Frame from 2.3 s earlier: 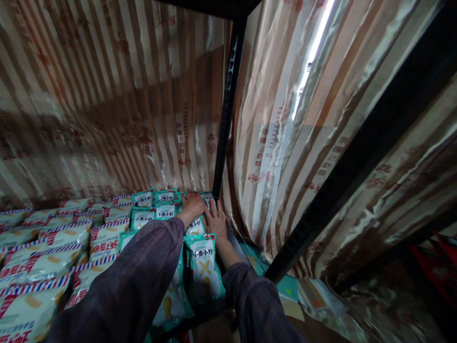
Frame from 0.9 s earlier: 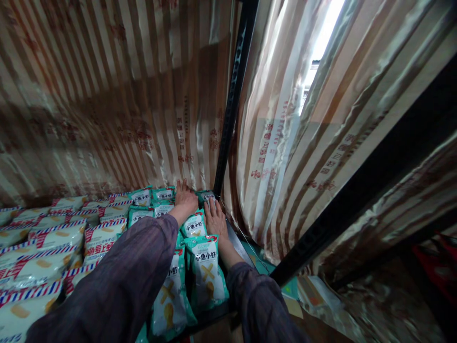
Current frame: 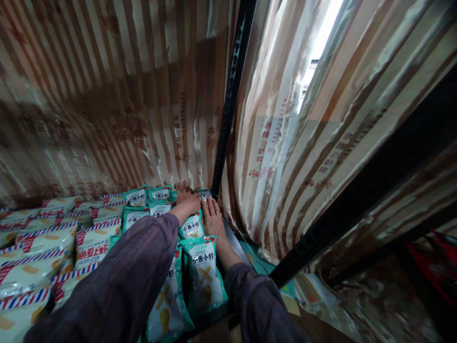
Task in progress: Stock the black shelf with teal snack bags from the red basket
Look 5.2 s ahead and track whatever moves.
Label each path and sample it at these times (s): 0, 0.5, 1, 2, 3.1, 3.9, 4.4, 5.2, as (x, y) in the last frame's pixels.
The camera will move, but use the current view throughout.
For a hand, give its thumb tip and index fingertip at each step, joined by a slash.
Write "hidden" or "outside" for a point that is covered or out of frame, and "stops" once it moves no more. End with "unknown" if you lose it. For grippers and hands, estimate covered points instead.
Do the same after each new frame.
left hand: (198, 200)/(198, 197) (197, 197)/(194, 196) (197, 199)/(193, 198) (193, 196)/(190, 190) unknown

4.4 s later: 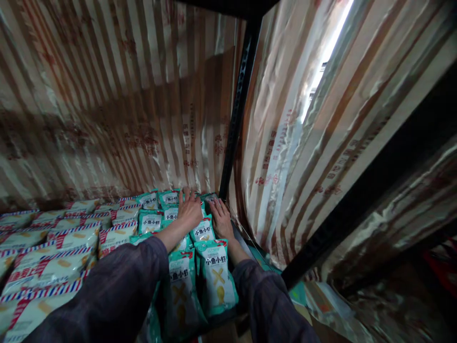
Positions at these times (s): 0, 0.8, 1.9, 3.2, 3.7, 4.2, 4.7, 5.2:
left hand: (199, 208)/(199, 201) (200, 215)/(198, 212) (202, 211)/(200, 208) (201, 211)/(199, 206) (196, 213)/(193, 207) (213, 265)/(205, 239) (219, 269)/(203, 242) (208, 272)/(197, 242)
right hand: (214, 215)/(209, 203) (215, 213)/(210, 205) (213, 216)/(209, 203) (211, 208)/(202, 199) (207, 197)/(203, 194) (224, 216)/(215, 212) (221, 214)/(208, 212) (228, 218)/(217, 213)

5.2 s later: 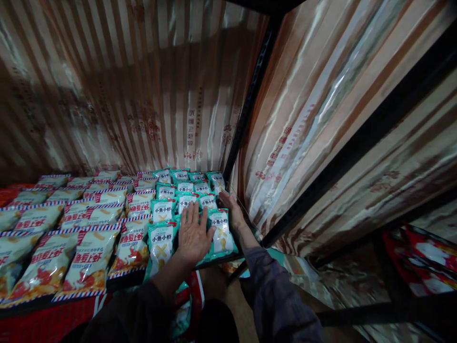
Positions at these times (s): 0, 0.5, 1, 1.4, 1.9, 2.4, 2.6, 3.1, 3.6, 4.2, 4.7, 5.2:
left hand: (214, 227)/(206, 208) (199, 245)/(194, 224) (200, 263)/(197, 238) (196, 265)/(196, 240) (196, 264)/(196, 239) (181, 249)/(177, 228) (176, 243)/(170, 224) (172, 238)/(169, 221) (149, 247)/(146, 227) (161, 270)/(162, 246) (162, 266)/(163, 243) (170, 268)/(166, 244)
right hand: (231, 195)/(221, 191) (234, 210)/(229, 203) (230, 218)/(233, 208) (221, 215)/(229, 205) (224, 217)/(230, 208) (207, 220)/(207, 203) (184, 209)/(183, 197) (167, 200)/(167, 194) (174, 240)/(179, 217) (173, 263)/(178, 239) (176, 262)/(179, 241) (212, 242)/(223, 223)

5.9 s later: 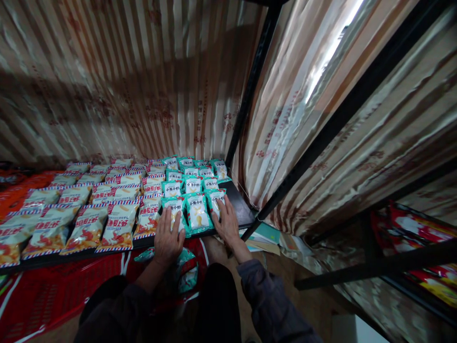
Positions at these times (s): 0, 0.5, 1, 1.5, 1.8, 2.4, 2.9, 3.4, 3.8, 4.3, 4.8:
left hand: (182, 229)/(180, 212) (183, 229)/(180, 211) (182, 231)/(180, 213) (173, 235)/(170, 217) (141, 239)/(136, 221) (127, 230)/(118, 215) (128, 227)/(120, 213) (127, 228)/(119, 213) (145, 239)/(145, 221) (162, 234)/(165, 219) (163, 233)/(167, 219)
right hand: (215, 213)/(218, 200) (214, 214)/(217, 200) (212, 216)/(216, 201) (211, 219)/(216, 203) (168, 250)/(162, 232) (134, 239)/(136, 221) (133, 238)/(138, 219) (139, 242)/(140, 223) (166, 234)/(169, 218) (168, 231)/(167, 214) (168, 229)/(165, 213)

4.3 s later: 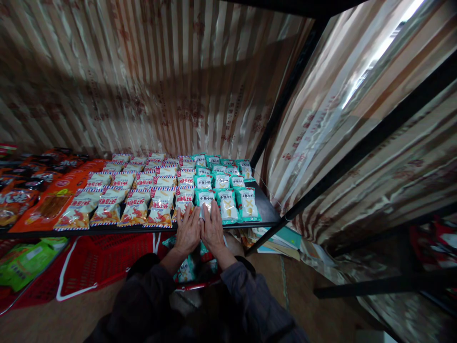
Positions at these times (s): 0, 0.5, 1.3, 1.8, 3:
right hand: (203, 220)/(203, 205) (202, 218)/(201, 203) (222, 221)/(226, 206) (223, 217)/(223, 204) (242, 210)/(248, 199)

